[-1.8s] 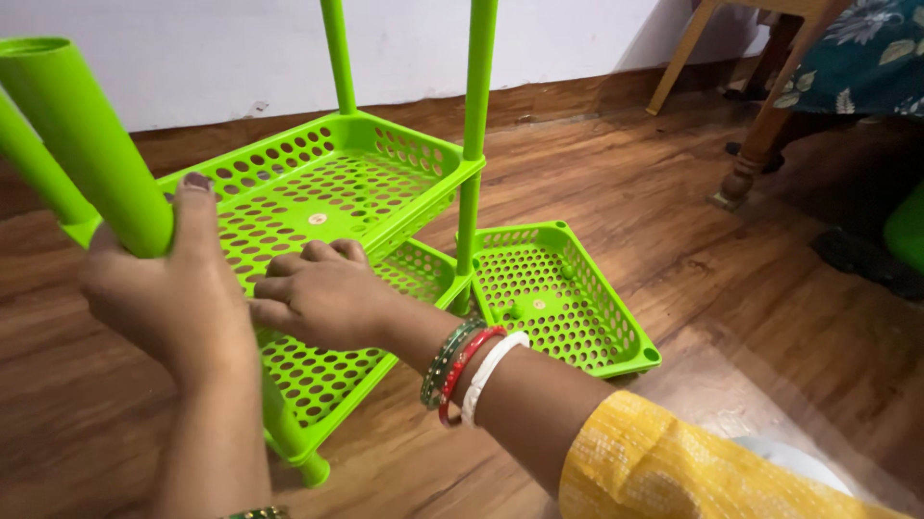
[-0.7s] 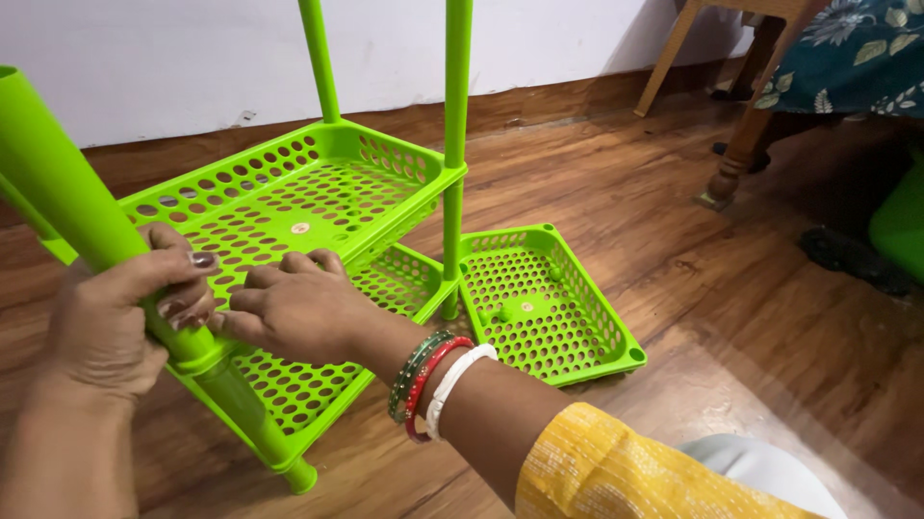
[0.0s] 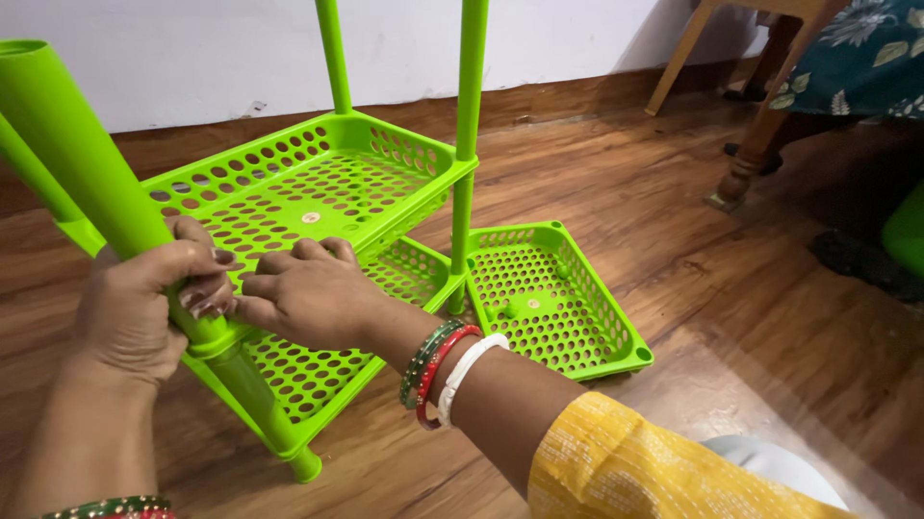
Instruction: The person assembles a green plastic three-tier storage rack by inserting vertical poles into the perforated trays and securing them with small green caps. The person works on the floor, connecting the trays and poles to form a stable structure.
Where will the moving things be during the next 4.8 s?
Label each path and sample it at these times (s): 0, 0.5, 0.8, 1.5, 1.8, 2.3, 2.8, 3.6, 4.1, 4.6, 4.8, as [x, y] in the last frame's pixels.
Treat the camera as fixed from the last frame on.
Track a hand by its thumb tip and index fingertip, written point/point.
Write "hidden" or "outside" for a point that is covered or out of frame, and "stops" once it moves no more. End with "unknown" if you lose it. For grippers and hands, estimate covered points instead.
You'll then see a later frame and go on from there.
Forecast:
left hand: [207, 247]/[197, 258] [206, 234]/[200, 251] [210, 229]/[201, 239] [202, 224]/[190, 239] [198, 220]/[196, 239] [141, 191]/[159, 214] [51, 173]/[152, 240] [124, 182]/[162, 232] [117, 204]/[161, 219] [74, 192]/[153, 217] [71, 187]/[155, 216]

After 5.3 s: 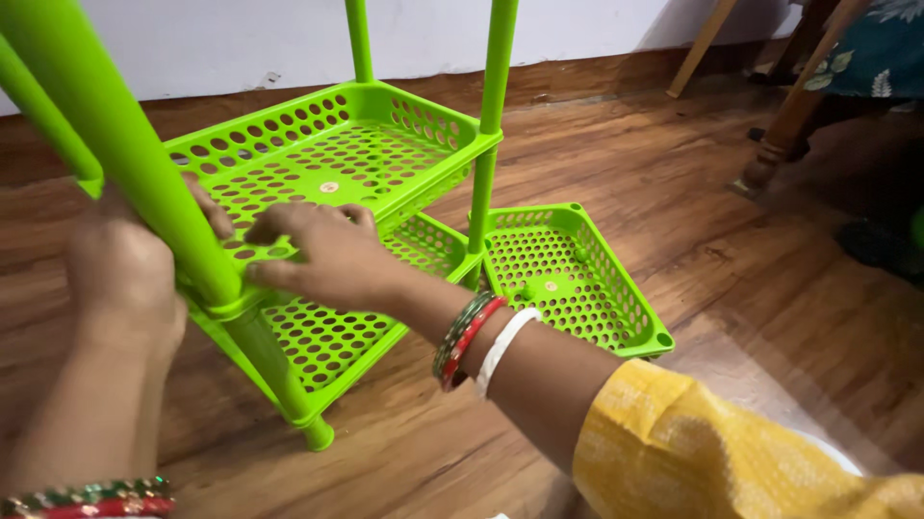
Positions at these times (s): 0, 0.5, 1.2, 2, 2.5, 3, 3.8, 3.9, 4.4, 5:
green plastic pole: [127, 151] [139, 147] [136, 129] [127, 137] [124, 137] [130, 153] [136, 122] [142, 116] [121, 129] [127, 123]
left hand: [134, 173]/[173, 186] [180, 279]/[216, 258] [188, 270]/[246, 260] [200, 259]/[224, 254] [169, 270]/[226, 253] [174, 266]/[224, 229] [221, 318]/[269, 301] [217, 312]/[265, 298] [206, 309]/[261, 307] [224, 294]/[250, 265]
right hand: [252, 270]/[251, 240] [183, 275]/[184, 222] [160, 268]/[166, 192] [147, 248]/[209, 209] [182, 257]/[155, 233] [153, 265]/[202, 221] [42, 148]/[126, 211] [69, 140]/[116, 195] [31, 168]/[138, 225] [100, 179]/[152, 187]

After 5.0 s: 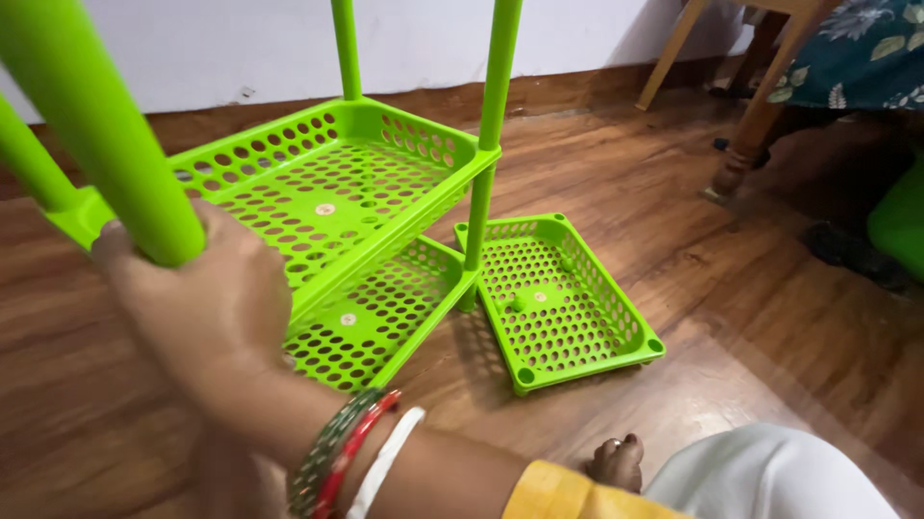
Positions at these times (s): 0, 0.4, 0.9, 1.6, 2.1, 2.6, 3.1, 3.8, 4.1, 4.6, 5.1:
green plastic rack with perforated trays: [325, 229] [265, 233] [309, 216] [325, 212] [320, 215] [320, 222] [324, 212] [320, 213] [317, 219] [320, 222] [328, 220]
green plastic pole: [127, 166] [348, 123] [492, 91] [495, 103] stops
green plastic pole: [29, 161] [29, 161] [29, 161] [136, 135] [137, 142] [136, 147] [153, 160] [117, 149] [117, 149] [132, 168] [139, 163]
left hand: [223, 332]/[246, 299] [276, 361]/[278, 356] [217, 326]/[184, 295] [249, 332]/[234, 305] [241, 328]/[231, 294] [242, 335]/[224, 300] [248, 334]/[186, 307] [236, 332]/[194, 299] [237, 333]/[198, 299] [242, 286]/[198, 282] [249, 305]/[209, 290]
right hand: [96, 224]/[147, 227] [291, 193]/[329, 221] [438, 90]/[492, 76] [79, 143]/[140, 199] [68, 212]/[167, 248] [32, 193]/[108, 251] [218, 101]/[153, 227] [146, 253]/[162, 205] [123, 265]/[204, 207] [167, 238]/[143, 153] [121, 255]/[188, 176]

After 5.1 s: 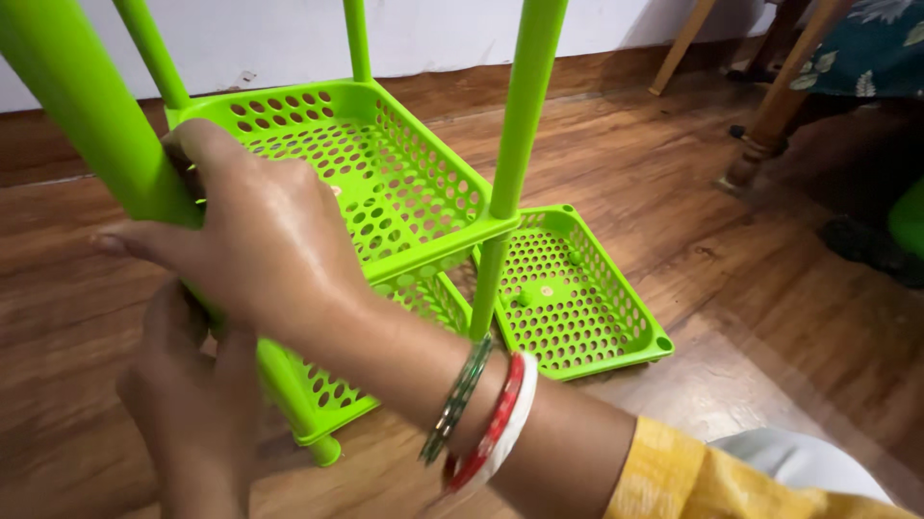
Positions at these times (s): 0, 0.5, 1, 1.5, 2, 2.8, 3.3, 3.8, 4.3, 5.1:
green plastic pole: [127, 151] [121, 154] [133, 160] [144, 169] [148, 172] [148, 158] [153, 153] [168, 161] [164, 168] [161, 174]
left hand: [249, 299]/[208, 282] [255, 311]/[206, 278] [248, 303]/[203, 262] [258, 315]/[222, 286] [264, 313]/[226, 279] [271, 304]/[227, 273] [273, 302]/[230, 281] [281, 297]/[223, 270] [264, 297]/[229, 283] [260, 303]/[215, 269]
right hand: [113, 247]/[184, 163] [140, 267]/[176, 192] [137, 234]/[101, 157] [115, 253]/[197, 175] [11, 185]/[49, 226] outside/[116, 177] outside/[72, 121] outside/[164, 156] outside/[99, 176] [43, 161]/[121, 207]

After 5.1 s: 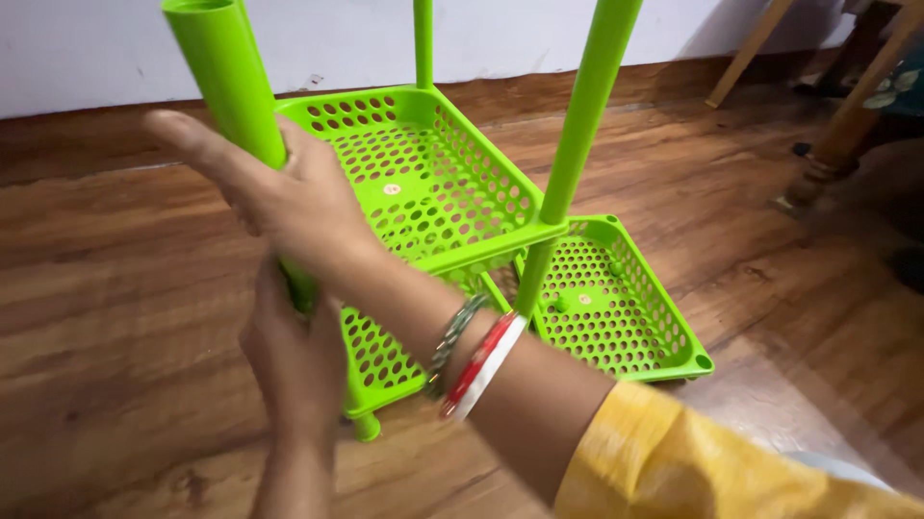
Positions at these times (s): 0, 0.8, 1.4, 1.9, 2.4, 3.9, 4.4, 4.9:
green plastic rack with perforated trays: [391, 209] [381, 205] [373, 205] [374, 206] [369, 201] [335, 225] [348, 240] [357, 238]
green plastic pole: [256, 151] [238, 165] [236, 162] [233, 171] [222, 139] [82, 191] stops
left hand: [325, 276]/[289, 241] [211, 122]/[275, 209] [171, 177]/[268, 195] [191, 160]/[273, 225] [315, 214]/[262, 220] [287, 296]/[210, 255] [97, 260]/[46, 239] [436, 266]/[395, 220]
right hand: [173, 132]/[222, 178] [340, 208]/[364, 241] [334, 215]/[357, 246] [338, 213]/[360, 246] [329, 245]/[356, 258] [427, 278]/[416, 225] [403, 275]/[426, 241] [428, 265]/[429, 227]

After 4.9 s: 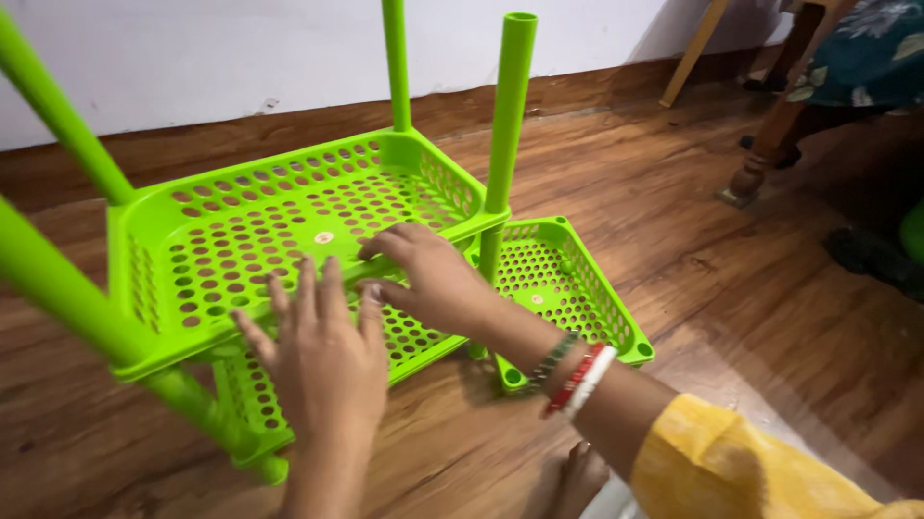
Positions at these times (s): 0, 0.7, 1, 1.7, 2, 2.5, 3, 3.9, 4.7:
green plastic rack with perforated trays: [323, 258] [308, 280] stops
green perforated plastic tray: [547, 297] [547, 297] [551, 300] [547, 313] [548, 318] [550, 318] [560, 314] stops
small green cap: hidden hidden [523, 312] [523, 312] [523, 312] [525, 304] [526, 296] [510, 338] [457, 418]
small green cap: [525, 310] [525, 310] [525, 310] [525, 310] [525, 310] [526, 309] [528, 307] [523, 350] [469, 430]
small green cap: hidden hidden [497, 268] [497, 268] [497, 268] [497, 268] [497, 268] [492, 279] [475, 410]
small green cap: [566, 265] [566, 265] [566, 265] [566, 265] [566, 265] [566, 265] [566, 265] [566, 265] [496, 377]
left hand: [371, 291]/[329, 252] [559, 329]/[537, 290] [542, 354]/[521, 315] [542, 375]/[524, 376] [543, 388]/[526, 389] [542, 380]/[509, 367] [505, 302]/[512, 308] [493, 329]/[504, 328] [454, 397]/[463, 399]
right hand: [365, 290]/[365, 253] [568, 305]/[566, 299] [588, 327]/[594, 311] [614, 337]/[623, 313] [550, 335]/[556, 298] [525, 353]/[506, 322] [530, 309]/[523, 296] [506, 308]/[492, 283] [494, 389]/[479, 377]

